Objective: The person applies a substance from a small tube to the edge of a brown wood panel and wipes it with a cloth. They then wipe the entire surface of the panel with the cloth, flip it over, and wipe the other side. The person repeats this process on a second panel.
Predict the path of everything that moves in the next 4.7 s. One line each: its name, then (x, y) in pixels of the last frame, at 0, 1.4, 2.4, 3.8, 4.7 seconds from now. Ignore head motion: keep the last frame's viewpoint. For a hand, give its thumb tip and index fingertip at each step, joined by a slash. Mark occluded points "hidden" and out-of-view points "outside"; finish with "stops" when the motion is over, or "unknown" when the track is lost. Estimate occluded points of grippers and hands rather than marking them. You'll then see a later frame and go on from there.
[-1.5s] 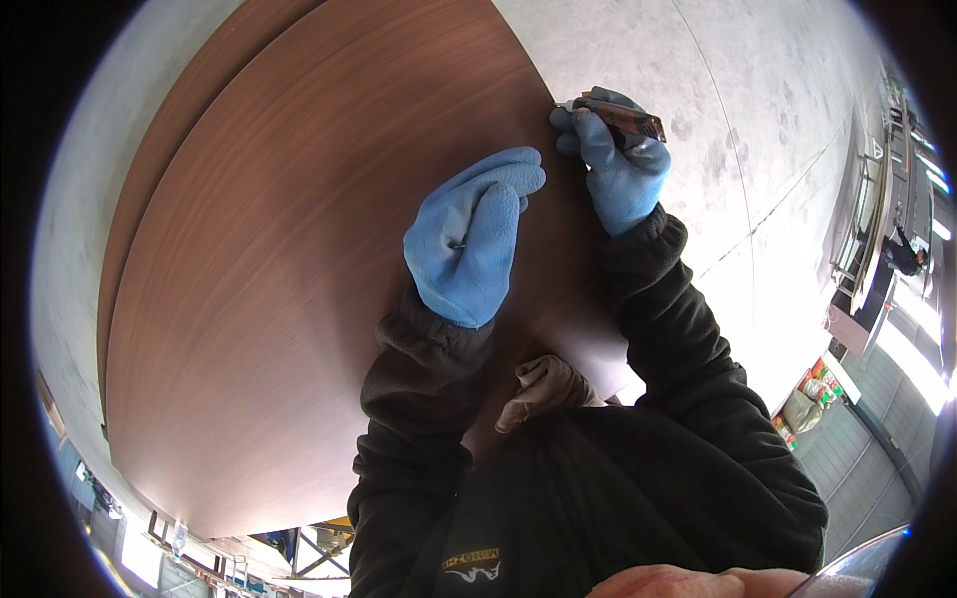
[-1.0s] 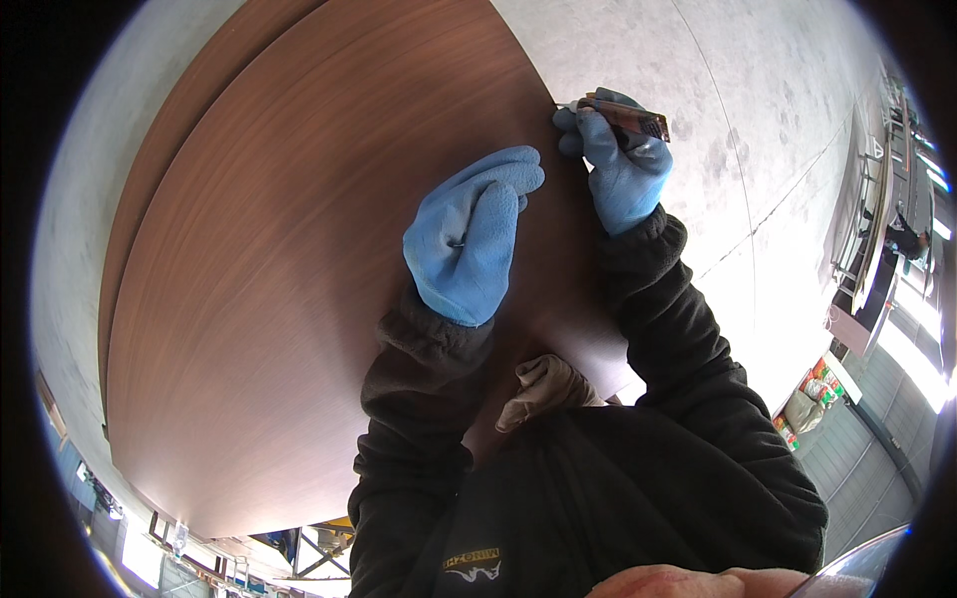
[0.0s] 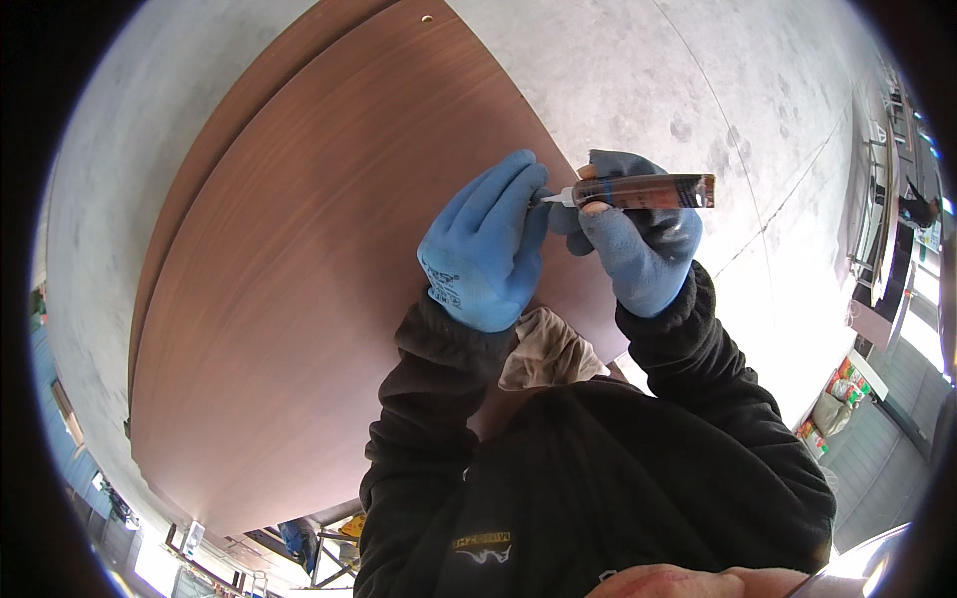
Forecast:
small brown tube with white nozzle: (636, 191) (564, 191) (567, 73) (604, 89) (637, 80)
left hand: (527, 203)/(536, 167) (547, 250)/(533, 272) (498, 222)/(495, 212) (505, 218)/(502, 208) (508, 216)/(506, 209)
right hand: (582, 216)/(578, 174) (585, 209)/(562, 186) (544, 71)/(549, 80) (591, 90)/(585, 84) (615, 74)/(621, 74)

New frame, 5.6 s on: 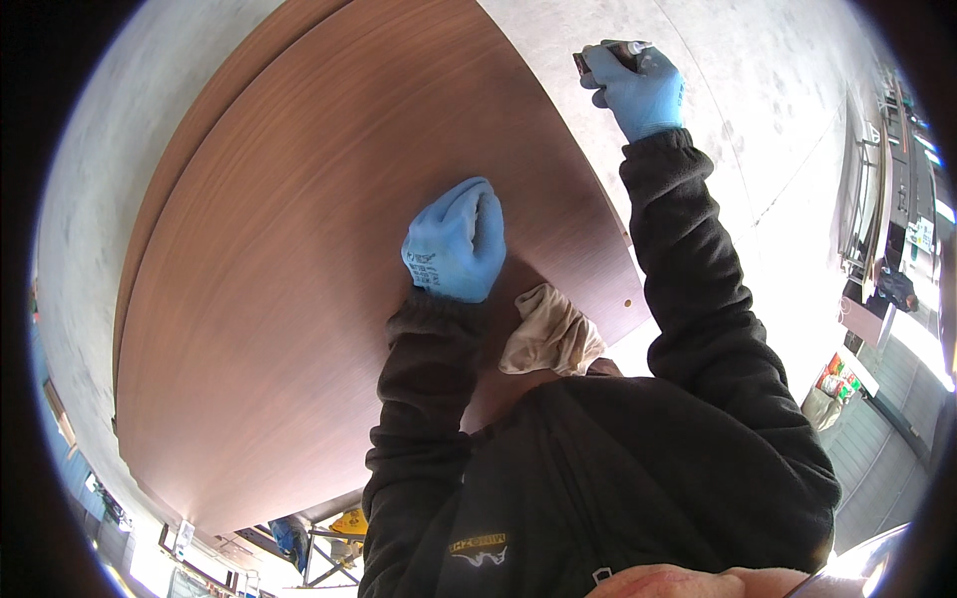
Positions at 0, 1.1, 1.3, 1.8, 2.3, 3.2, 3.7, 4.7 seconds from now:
small brown tube with white nozzle: (610, 57) (585, 88) (551, 65) (640, 94) (583, 114) (546, 84) (564, 83) (630, 216)
beige cloth: (552, 333) (552, 333) (552, 333) (552, 333) (552, 333) (552, 333) (552, 333) (494, 132)
left hand: (486, 199)/(484, 189) (481, 163)/(462, 124) (481, 162)/(465, 122) (482, 162)/(463, 123) (477, 159)/(463, 121) (477, 157)/(461, 122) (478, 158)/(461, 124) (450, 93)/(447, 62)
right hand: (589, 50)/(593, 65) (564, 87)/(561, 95) (524, 71)/(531, 81) (625, 90)/(625, 85) (578, 120)/(562, 94) (543, 82)/(521, 65) (557, 89)/(540, 70) (616, 217)/(619, 192)

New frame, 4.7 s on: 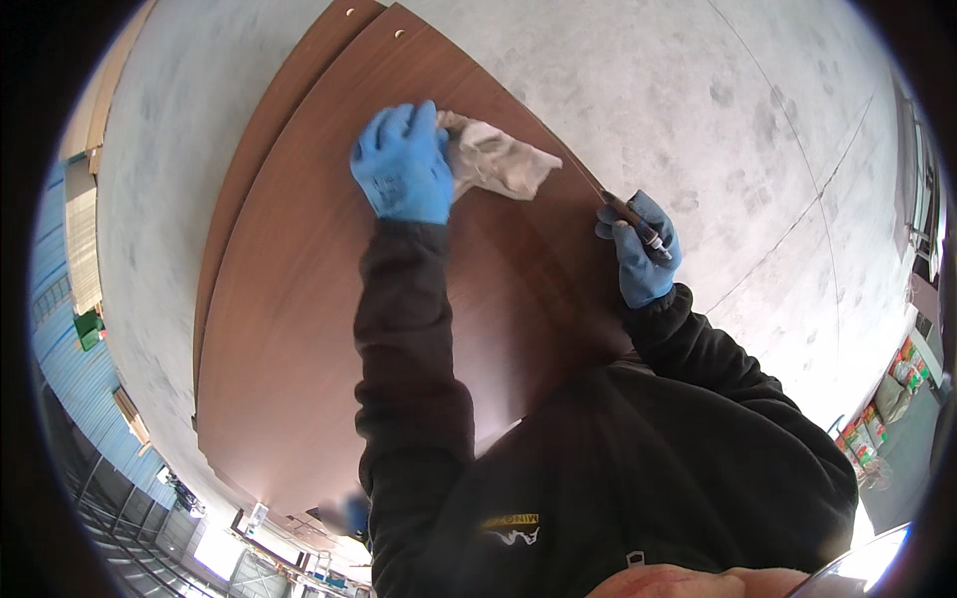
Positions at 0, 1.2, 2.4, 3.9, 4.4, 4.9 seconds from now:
small brown tube with white nozzle: (636, 223) (631, 223) (636, 220) (718, 185) (684, 179) (478, 296)
beige cloth: (490, 158) (477, 111) (483, 148) (622, 306) (605, 327) (591, 343)
left hand: (440, 133)/(428, 106) (488, 116)/(490, 90) (498, 161)/(494, 133) (631, 333)/(642, 310) (596, 344)/(600, 305) (581, 361)/(566, 344)
right hand: (620, 226)/(624, 198) (616, 223)/(606, 212) (618, 216)/(614, 206) (725, 190)/(710, 165) (707, 189)/(666, 174) (483, 283)/(459, 295)

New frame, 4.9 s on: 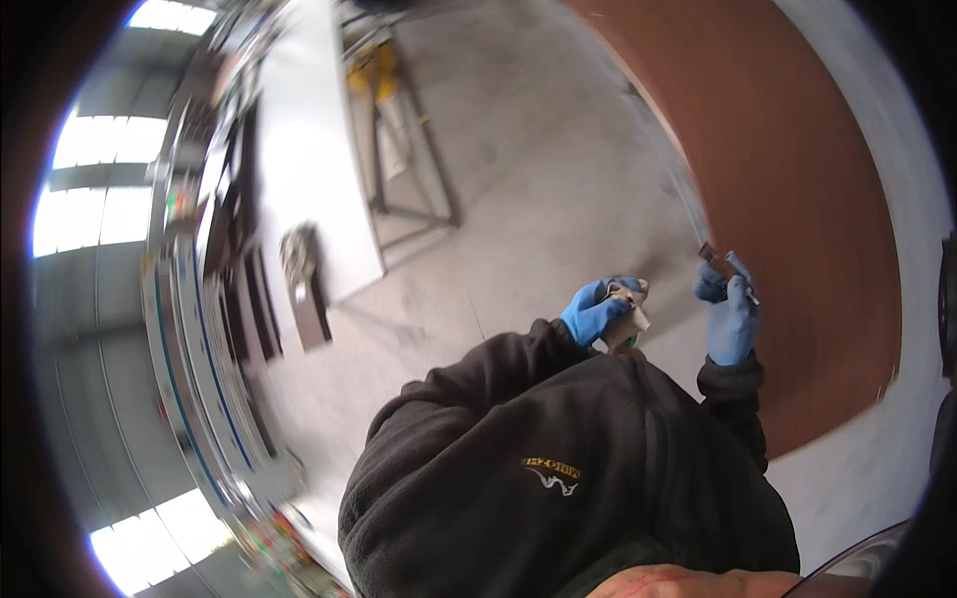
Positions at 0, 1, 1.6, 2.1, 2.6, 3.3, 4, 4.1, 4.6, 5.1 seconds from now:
small brown tube with white nozzle: (724, 268) (384, 192) (365, 46) outside outside outside hidden hidden hidden hidden
beige cloth: (624, 312) (447, 291) (421, 115) (406, 39) (356, 15) outside outside outside outside outside
left hand: (623, 301)/(638, 295) (415, 289)/(417, 270) (390, 98)/(398, 93) (382, 22)/(388, 22) (335, 4)/(347, 2) outside outside outside outside outside
right hand: (736, 279)/(726, 255) (378, 199)/(380, 191) (382, 41)/(367, 42) outside outside outside outside outside outside outside

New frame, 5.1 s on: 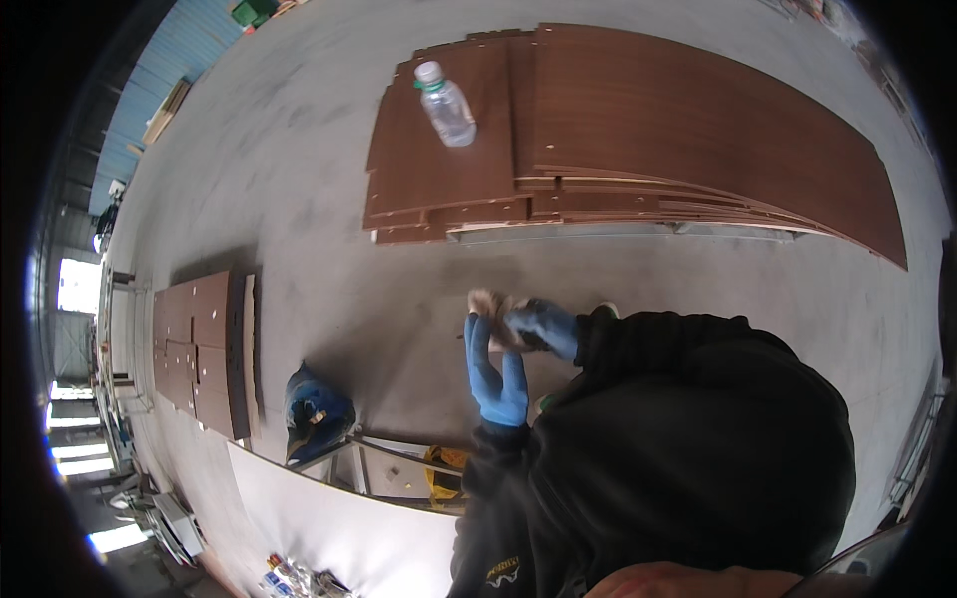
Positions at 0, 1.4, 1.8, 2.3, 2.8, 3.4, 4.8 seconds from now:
beige cloth: (496, 318) (460, 172) stops
large brown wood panel: (710, 120) (710, 120) (710, 120) (738, 126) (743, 129) (767, 155) (760, 188)
left hand: (510, 353)/(481, 323) (666, 214)/(680, 230) (709, 216)/(718, 232) (755, 216)/(749, 220) (777, 216)/(766, 216) (781, 252)/(753, 249) (752, 309)/(737, 309)
right hand: (508, 316)/(498, 320) (755, 137)/(754, 128) (777, 132)/(778, 126) (768, 96)/(771, 85) (763, 90)/(767, 85) (764, 94)/(768, 90) (802, 100)/(801, 96)

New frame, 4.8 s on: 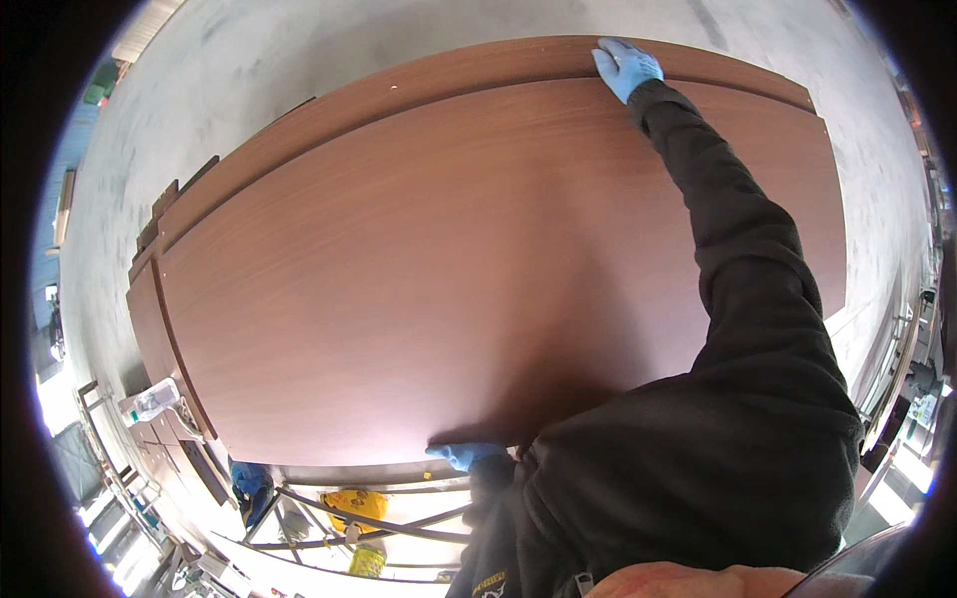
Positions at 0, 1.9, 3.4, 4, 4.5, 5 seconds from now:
beige cloth: (185, 414) (185, 414) (184, 416) (263, 303) (293, 301) (305, 317)
large brown wood panel: (501, 254) (398, 301) (324, 336) stops
left hand: (475, 443)/(451, 447) (458, 422)/(451, 425) (183, 419)/(189, 407) (290, 334)/(296, 316) (291, 334)/(312, 320) (311, 356)/(321, 340)
right hand: (589, 53)/(596, 39) (341, 185)/(361, 164) (312, 332)/(293, 304) (269, 316)/(276, 290) (317, 253)/(304, 253) (320, 286)/(311, 290)

